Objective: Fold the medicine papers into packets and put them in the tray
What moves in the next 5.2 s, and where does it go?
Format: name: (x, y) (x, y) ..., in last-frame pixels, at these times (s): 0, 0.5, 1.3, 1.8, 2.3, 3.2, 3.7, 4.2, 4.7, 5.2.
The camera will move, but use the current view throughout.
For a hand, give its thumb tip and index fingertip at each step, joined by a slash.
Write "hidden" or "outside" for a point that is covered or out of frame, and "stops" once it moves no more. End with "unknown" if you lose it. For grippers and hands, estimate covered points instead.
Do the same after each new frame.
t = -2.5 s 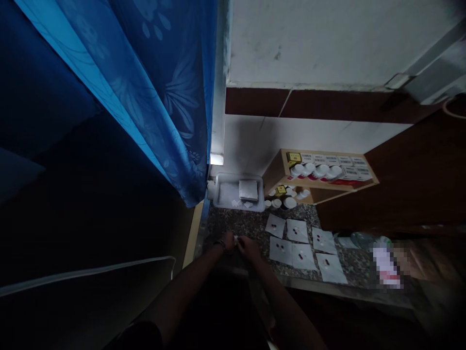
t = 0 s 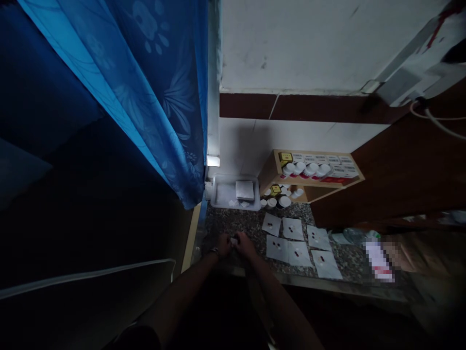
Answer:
small folded white paper packet: (234, 240) (233, 238) (228, 213) (226, 198) stops
white medicine paper with pills: (272, 225) (272, 225) (272, 225) (272, 225) (272, 222) (240, 239) (233, 242) stops
left hand: (229, 243)/(230, 243) (224, 236)/(228, 234) (234, 239)/(235, 236) (228, 198)/(229, 201) unknown
right hand: (235, 244)/(234, 239) (241, 240)/(237, 236) (241, 246)/(236, 237) (248, 244)/(242, 237) (268, 234)/(268, 230) (250, 241)/(247, 238) (244, 245)/(242, 244) (241, 246)/(239, 247) (242, 250)/(237, 248) (242, 252)/(238, 248)

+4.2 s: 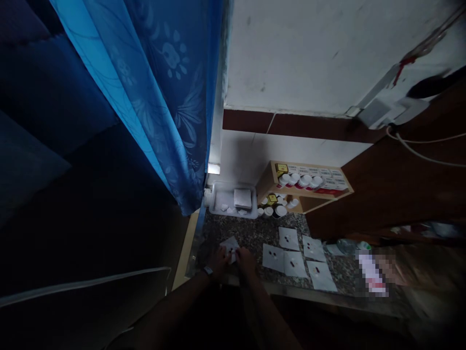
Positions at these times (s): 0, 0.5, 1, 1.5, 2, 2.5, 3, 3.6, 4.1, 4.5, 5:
left hand: (228, 265)/(232, 255) (229, 258)/(230, 258) (230, 256)/(228, 253) (226, 246)/(227, 249) (226, 245)/(229, 243) (228, 258)/(230, 244) (230, 254)/(230, 243) (227, 254)/(229, 241) (232, 262)/(233, 262) (236, 260)/(238, 260) (232, 262)/(231, 261)
right hand: (238, 254)/(236, 255) (238, 258)/(234, 255) (238, 260)/(234, 256) (237, 248)/(237, 252) (237, 247)/(237, 249) (236, 245)/(237, 248) (238, 245)/(238, 245) (237, 261)/(232, 253) (237, 255)/(233, 250) unknown

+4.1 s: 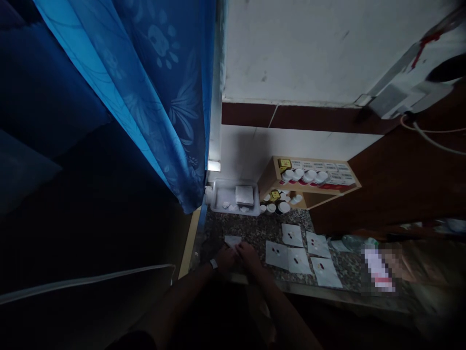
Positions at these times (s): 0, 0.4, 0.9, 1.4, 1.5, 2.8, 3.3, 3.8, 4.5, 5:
left hand: (235, 260)/(235, 260) (239, 258)/(240, 258) (235, 259)/(234, 258) (233, 260)/(233, 260) (234, 260)/(233, 260) (231, 248)/(233, 238) (232, 244)/(231, 239) (231, 245)/(233, 244) (232, 249)/(232, 250) unknown

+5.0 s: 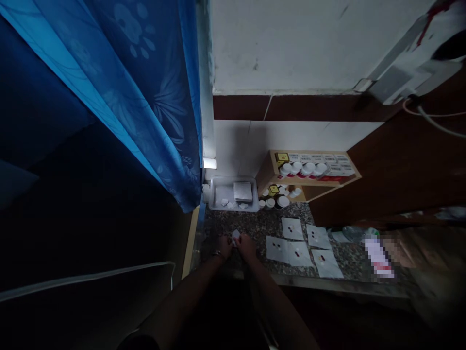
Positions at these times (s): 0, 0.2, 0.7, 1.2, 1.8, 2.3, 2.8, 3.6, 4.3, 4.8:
right hand: (236, 238)/(239, 242) (238, 241)/(237, 240) (240, 250)/(235, 241) (241, 250)/(235, 242) (243, 253)/(238, 242) (245, 250)/(240, 243) (242, 241)/(244, 242) (243, 240)/(242, 242) (243, 235)/(242, 237) (244, 243)/(240, 234)

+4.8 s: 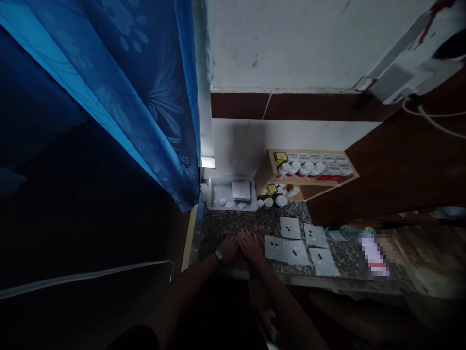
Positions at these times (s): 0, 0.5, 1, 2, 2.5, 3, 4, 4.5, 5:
left hand: (237, 251)/(241, 243) (233, 250)/(239, 243) (235, 253)/(240, 245) (237, 256)/(241, 245) (234, 256)/(241, 246) (234, 254)/(240, 248) (244, 263)/(244, 257) (239, 251)/(239, 250) unknown
right hand: (242, 243)/(238, 234) (244, 237)/(242, 234) (242, 241)/(241, 238) (243, 248)/(239, 245) (244, 255)/(239, 245) (247, 255)/(241, 247) (250, 259)/(242, 241) (248, 258)/(242, 241) (246, 257)/(239, 247)

